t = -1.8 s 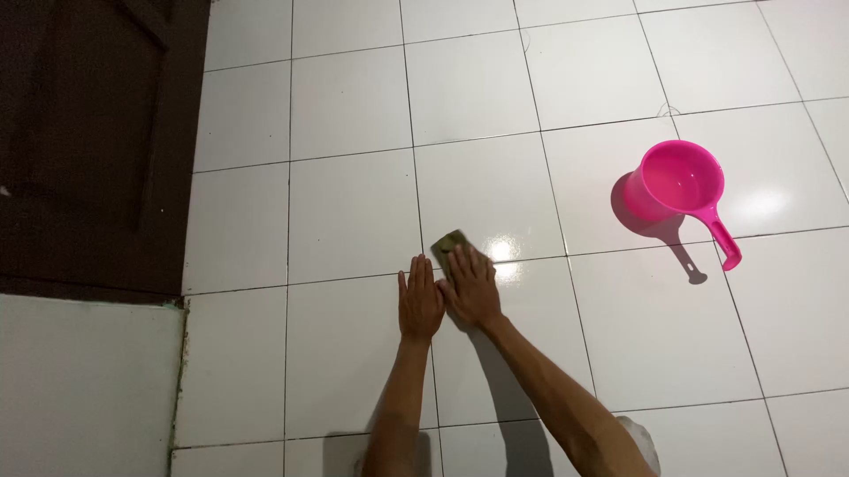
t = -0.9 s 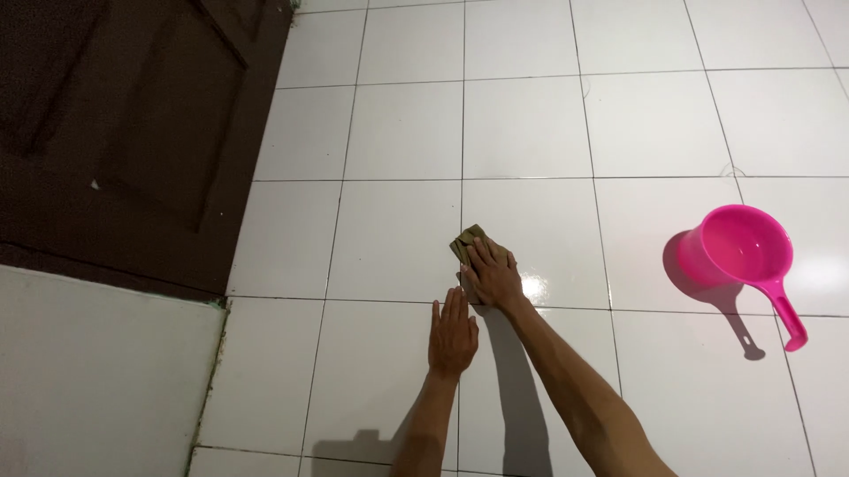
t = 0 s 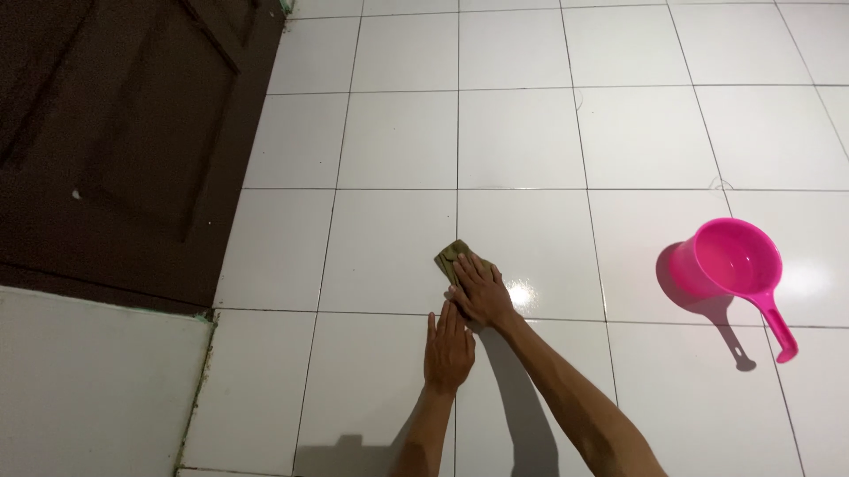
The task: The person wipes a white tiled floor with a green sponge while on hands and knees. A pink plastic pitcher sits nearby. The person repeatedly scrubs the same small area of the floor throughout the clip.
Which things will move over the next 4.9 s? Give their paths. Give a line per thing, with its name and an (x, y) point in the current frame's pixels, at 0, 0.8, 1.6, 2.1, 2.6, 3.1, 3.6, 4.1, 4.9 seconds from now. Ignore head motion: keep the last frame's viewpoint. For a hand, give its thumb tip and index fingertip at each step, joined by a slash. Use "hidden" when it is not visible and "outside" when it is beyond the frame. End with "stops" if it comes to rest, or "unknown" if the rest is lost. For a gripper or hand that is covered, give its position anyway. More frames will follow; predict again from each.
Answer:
green cleaning cloth: (462, 266) (457, 281) (460, 255) (489, 280) (589, 275) (495, 281) (499, 328) (509, 312) (506, 306)
left hand: (467, 330)/(462, 308) (465, 333)/(462, 305) (466, 325)/(459, 306) (463, 321)/(456, 298) (461, 315)/(453, 293) (459, 315)/(452, 292) (489, 303)/(478, 286) (493, 294)/(491, 294) (494, 330)/(492, 304)
right hand: (450, 289)/(454, 264) (450, 309)/(451, 283) (449, 274)/(454, 251) (483, 303)/(484, 277) (565, 288)/(586, 270) (482, 308)/(486, 280) (517, 313)/(519, 292) (530, 299)/(533, 297) (499, 325)/(498, 301)

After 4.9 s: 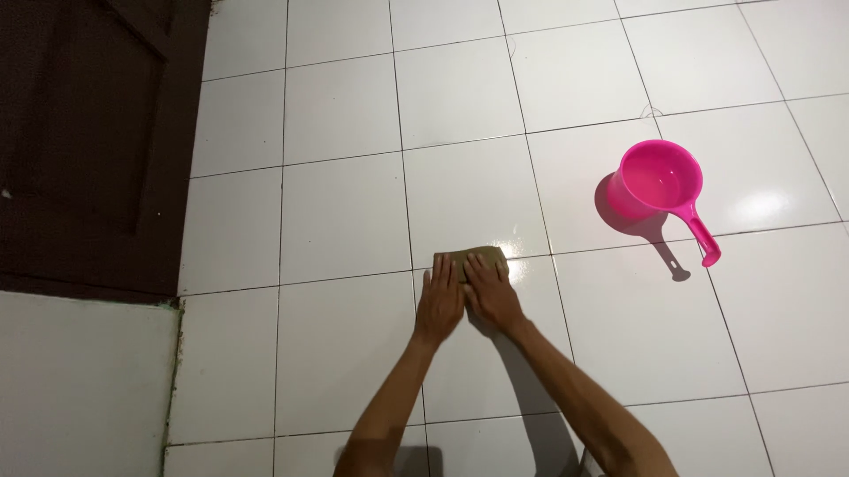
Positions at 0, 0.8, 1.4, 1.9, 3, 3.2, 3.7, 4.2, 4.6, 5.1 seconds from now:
green cleaning cloth: (470, 265) (464, 225) (482, 276) (498, 244) (498, 275) (497, 268) (497, 215) (495, 224) (480, 270) (476, 223)
left hand: (459, 288)/(456, 264) (455, 249)/(450, 220) (475, 306)/(471, 275) (494, 269)/(485, 241) (498, 304)/(485, 275) (492, 299)/(484, 269) (493, 235)/(486, 209) (490, 245)/(483, 221) (478, 295)/(466, 268) (475, 244)/(466, 220)
right hand: (465, 284)/(463, 262) (455, 241)/(464, 215) (473, 298)/(482, 268) (491, 260)/(499, 237) (504, 302)/(505, 272) (500, 291)/(502, 265) (497, 237)/(500, 212) (496, 248)/(498, 222) (483, 296)/(485, 267) (480, 246)/(481, 220)

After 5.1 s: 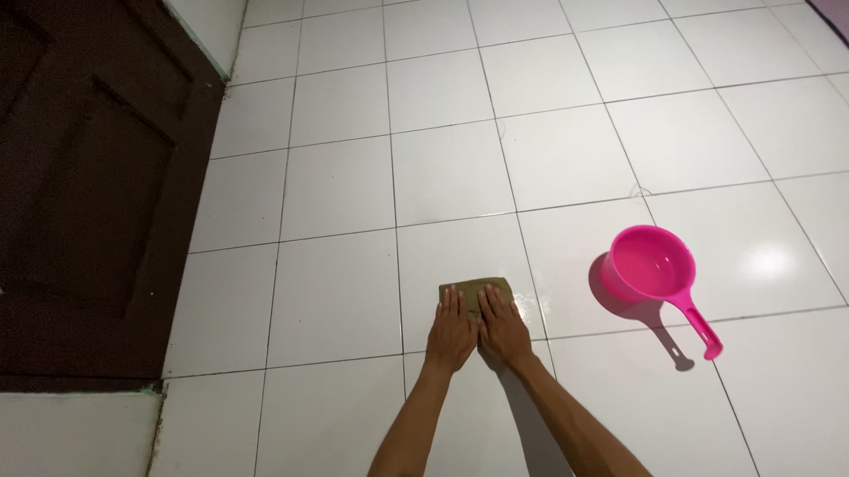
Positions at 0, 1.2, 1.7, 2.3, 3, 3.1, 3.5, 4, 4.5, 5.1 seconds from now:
green cleaning cloth: (474, 297) (478, 296) (491, 303) (488, 244) (447, 294) (433, 298) (418, 286) (414, 261) (447, 259) (504, 320)
left hand: (472, 320)/(462, 295) (476, 315)/(467, 291) (494, 322)/(481, 302) (489, 255)/(478, 240) (449, 311)/(434, 292) (436, 316)/(421, 300) (422, 299)/(406, 284) (418, 271)/(402, 258) (451, 276)/(436, 259) (500, 345)/(493, 317)
right hand: (478, 320)/(478, 292) (481, 318)/(481, 291) (491, 330)/(494, 300) (486, 267)/(490, 241) (449, 323)/(449, 292) (435, 330)/(435, 298) (426, 315)/(420, 285) (422, 291)/(419, 261) (452, 287)/(454, 258) (500, 348)/(510, 317)

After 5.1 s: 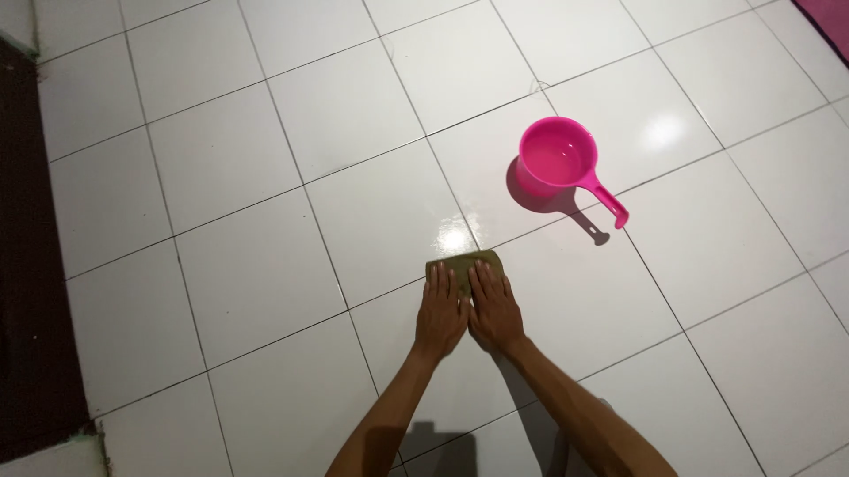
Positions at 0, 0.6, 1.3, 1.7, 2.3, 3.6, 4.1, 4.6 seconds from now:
green cleaning cloth: (464, 273) (476, 234) (475, 283) (470, 273) (465, 221) (467, 247) (471, 312) (461, 247)
left hand: (465, 299)/(453, 273) (477, 255)/(467, 231) (479, 310)/(466, 282) (474, 298)/(460, 271) (467, 243)/(454, 217) (471, 276)/(458, 245) (474, 346)/(460, 312) (463, 272)/(448, 244)
right hand: (466, 301)/(469, 268) (476, 260)/(479, 228) (477, 315)/(478, 283) (472, 300)/(473, 270) (466, 246)/(467, 216) (471, 279)/(472, 242) (474, 350)/(476, 310) (467, 277)/(462, 242)

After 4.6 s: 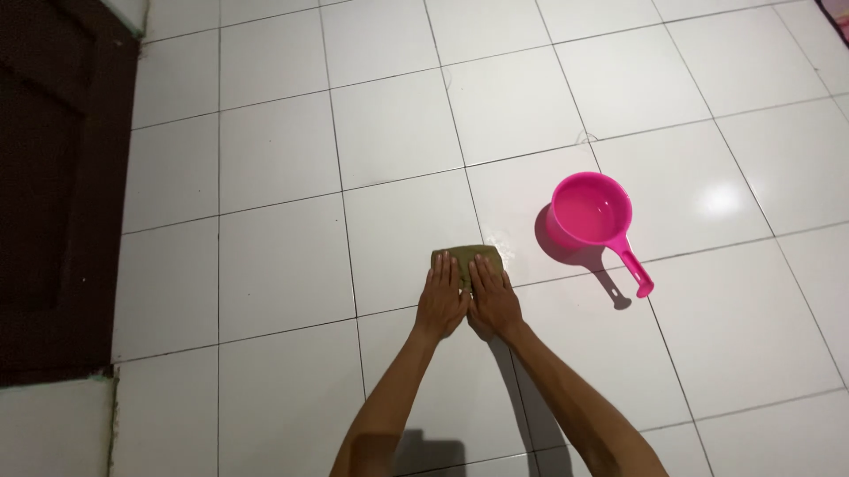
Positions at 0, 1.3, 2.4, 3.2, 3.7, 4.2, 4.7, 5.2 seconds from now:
green cleaning cloth: (467, 266) (477, 373) (470, 267) (425, 368) (421, 364) (478, 356) (435, 337) (429, 296)
left hand: (465, 291)/(455, 261) (481, 400)/(465, 367) (472, 291)/(460, 263) (428, 404)/(411, 371) (423, 396)/(406, 364) (476, 392)/(463, 356) (435, 368)/(420, 338) (429, 322)/(415, 294)
right hand: (469, 296)/(469, 262) (481, 405)/(482, 370) (473, 299)/(474, 265) (429, 403)/(429, 364) (425, 396)/(428, 359) (481, 384)/(484, 346) (445, 364)/(443, 328) (438, 324)/(438, 289)

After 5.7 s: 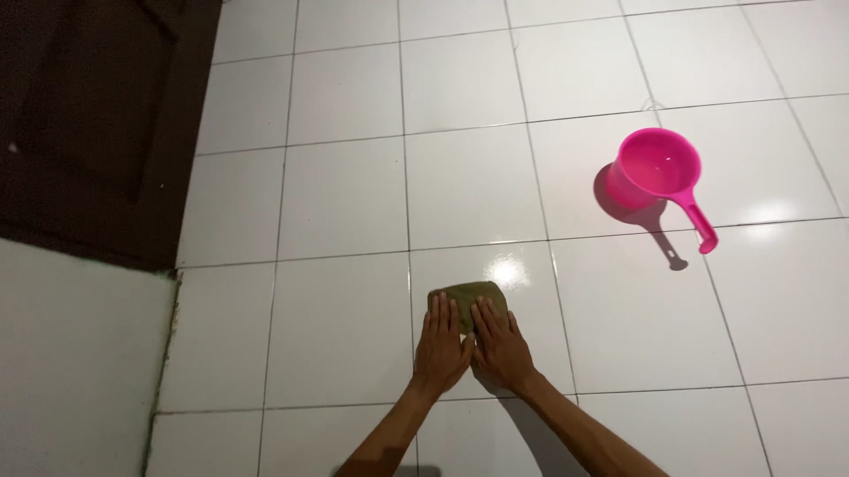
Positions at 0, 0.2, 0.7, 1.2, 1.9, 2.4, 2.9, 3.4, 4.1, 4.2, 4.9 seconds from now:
green cleaning cloth: (467, 305) (463, 303) (449, 241) (470, 312) (453, 259) (442, 204) (443, 236) (460, 310) (551, 230) (529, 224) (510, 263)
left hand: (472, 335)/(455, 303) (467, 329)/(450, 298) (450, 257)/(438, 232) (469, 337)/(459, 307) (456, 279)/(441, 255) (442, 219)/(429, 197) (445, 257)/(432, 234) (452, 338)/(445, 305) (443, 324)/(430, 294) stops
right hand: (470, 345)/(471, 307) (467, 338)/(469, 301) (455, 271)/(455, 237) (469, 347)/(474, 312) (454, 290)/(457, 256) (447, 236)/(446, 202) (447, 273)/(446, 238) (456, 342)/(459, 309) (520, 241)/(541, 215) (494, 239)/(518, 213) (488, 288)/(493, 257)

